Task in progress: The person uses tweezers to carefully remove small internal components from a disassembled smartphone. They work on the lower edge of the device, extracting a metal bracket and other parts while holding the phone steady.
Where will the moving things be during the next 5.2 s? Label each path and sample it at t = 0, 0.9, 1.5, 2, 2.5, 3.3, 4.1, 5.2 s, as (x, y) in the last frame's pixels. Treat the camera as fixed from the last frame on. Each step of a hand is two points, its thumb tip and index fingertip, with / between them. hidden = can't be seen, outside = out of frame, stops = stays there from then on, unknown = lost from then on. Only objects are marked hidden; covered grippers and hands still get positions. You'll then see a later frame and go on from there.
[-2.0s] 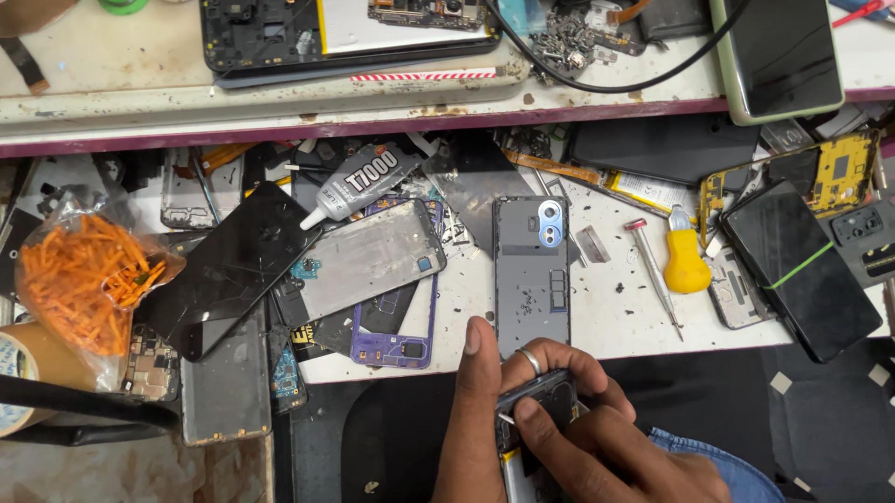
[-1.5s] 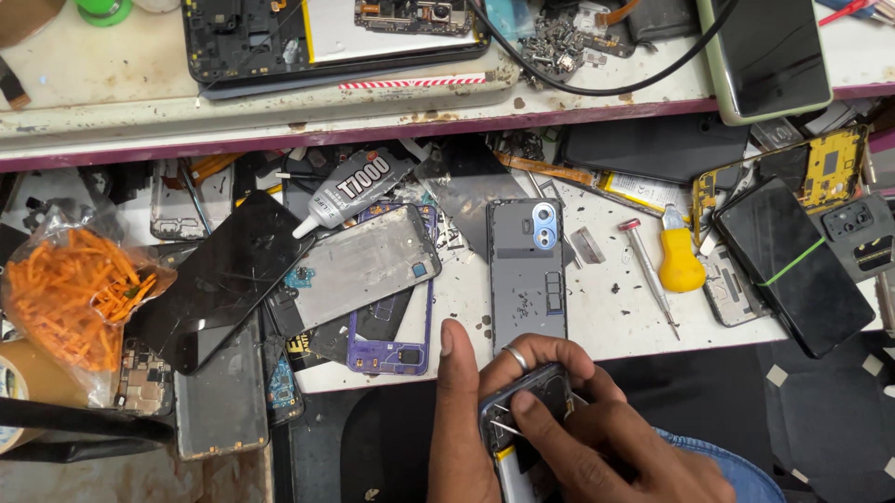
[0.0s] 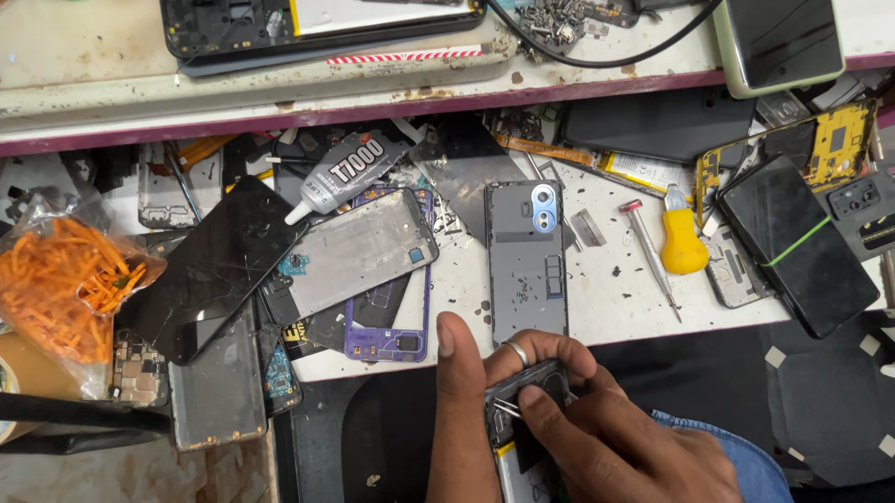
opened smartphone with exposed battery: (526, 444) (527, 445) (521, 447) (527, 449) (542, 452) (548, 455) (556, 460) (552, 463)
metal tweezers: (510, 411) (507, 405) (524, 436) (519, 417) (544, 421) (561, 414) (567, 418) (587, 420)
left hand: (419, 325)/(584, 381) (414, 326)/(579, 377) (419, 322)/(579, 374) (434, 325)/(589, 376) (450, 328)/(591, 386) (443, 324)/(592, 380) (462, 305)/(603, 392) (476, 307)/(614, 423)
right hand: (559, 425)/(544, 391) (553, 406)/(539, 388) (549, 440)/(531, 392) (548, 428)/(545, 397) (579, 410)/(577, 401) (622, 438)/(586, 389) (610, 448)/(594, 413) (600, 465)/(568, 401)

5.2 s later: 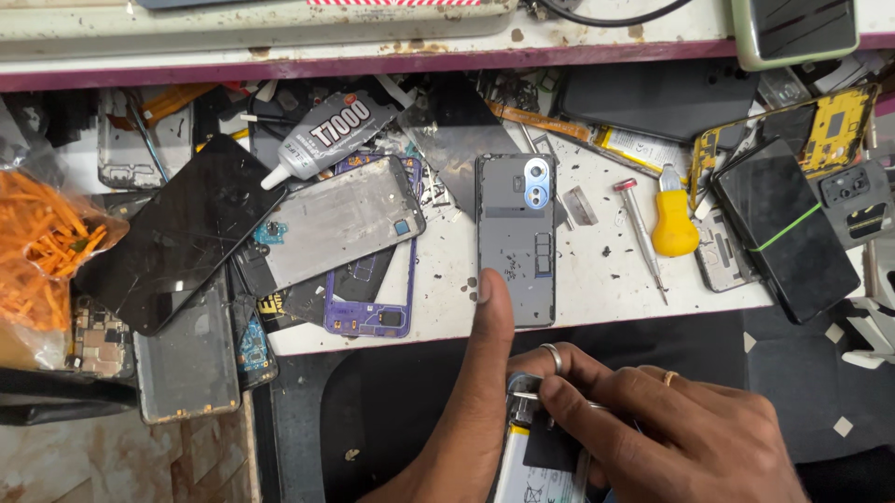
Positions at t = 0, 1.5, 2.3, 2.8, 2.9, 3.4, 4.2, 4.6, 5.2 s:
opened smartphone with exposed battery: (540, 450) (556, 459) (560, 458) (558, 458) (560, 460) (557, 459) (555, 459) (554, 457) (570, 469)
metal tweezers: (576, 402) (608, 418) (569, 417) (572, 420) (575, 420) (567, 426) (567, 426) (566, 427) (592, 453)
left hand: (464, 283)/(605, 407) (499, 300)/(562, 331) (499, 297)/(620, 402) (496, 289)/(614, 405) (499, 298)/(603, 421) (507, 293)/(609, 407) (485, 295)/(599, 402) (482, 295)/(603, 417) (513, 298)/(604, 388)
right hand: (587, 447)/(558, 383) (612, 452)/(573, 411) (601, 440)/(593, 394) (620, 440)/(605, 407) (616, 461)/(609, 412) (607, 467)/(602, 422) (610, 456)/(593, 417) (614, 449)/(600, 407) (627, 478)/(592, 410)

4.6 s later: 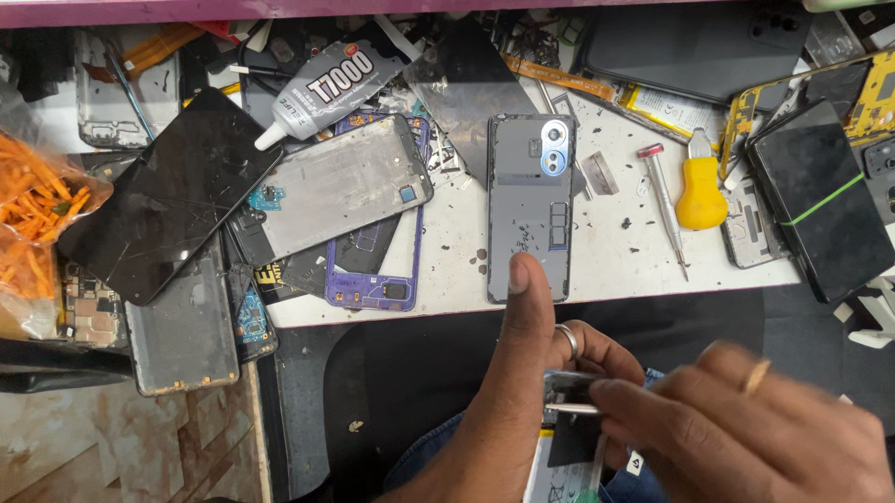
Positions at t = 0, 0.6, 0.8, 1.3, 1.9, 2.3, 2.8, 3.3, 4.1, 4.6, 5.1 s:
opened smartphone with exposed battery: (568, 447) (585, 460) (586, 463) (593, 435) (562, 462) (563, 461) (565, 469) (572, 459) (579, 455) (553, 425) (562, 442)
metal tweezers: (579, 408) (608, 440) (642, 434) (564, 484) (613, 449) (550, 440) (550, 456) (562, 442) (580, 422) (576, 445) (622, 430)
left hand: (495, 268)/(623, 404) (531, 273)/(626, 373) (530, 284)/(616, 417) (538, 304)/(619, 425) (515, 278)/(608, 397) (520, 285)/(607, 388) (529, 281)/(614, 404) (525, 295)/(626, 399) (569, 331)/(604, 378) (541, 319)/(582, 365) (568, 321)/(600, 382)
right hand: (630, 433)/(617, 389) (645, 469)/(611, 396) (637, 471)/(601, 417) outside/(585, 453) (616, 486)/(596, 452) (570, 455)/(534, 414) (609, 484)/(572, 435) (631, 461)/(615, 420) (637, 445)/(616, 409) (599, 448)/(593, 396) (600, 456)/(573, 402)

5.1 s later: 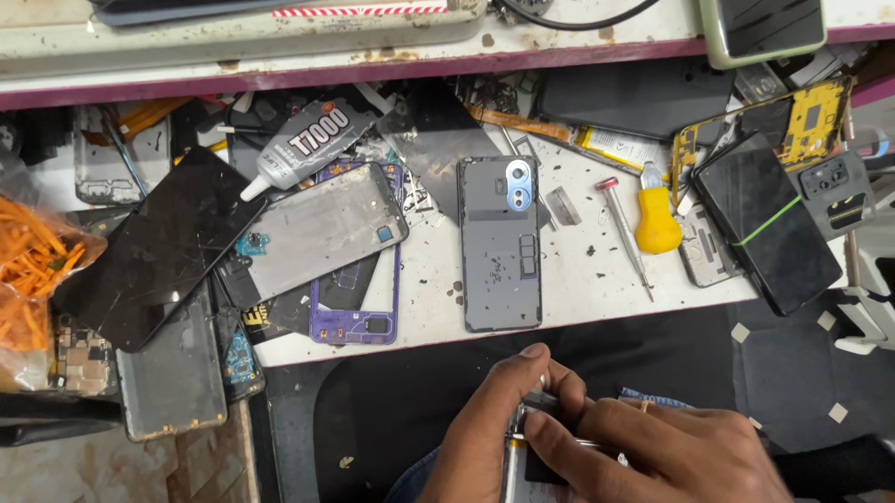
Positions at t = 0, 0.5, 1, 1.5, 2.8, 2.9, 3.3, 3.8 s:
opened smartphone with exposed battery: (531, 461) (539, 461) (540, 464) (537, 476) (535, 464) (535, 461) (538, 440) hidden
metal tweezers: (585, 444) (532, 434) (613, 427) (600, 464) (569, 452) (546, 455) (610, 430) (716, 390)
left hand: (529, 345)/(564, 400) (519, 349)/(564, 396) (519, 344)/(569, 397) (531, 362)/(564, 412) (513, 339)/(556, 382) (516, 328)/(563, 383) (520, 297)/(586, 364) (642, 437)/(672, 470)
right hand: (568, 472)/(538, 421) (574, 465)/(550, 412) (583, 464)/(551, 411) (574, 495)/(543, 454) (586, 475)/(587, 426) (587, 479)/(558, 434) (709, 382)/(707, 373) (767, 386)/(750, 379)

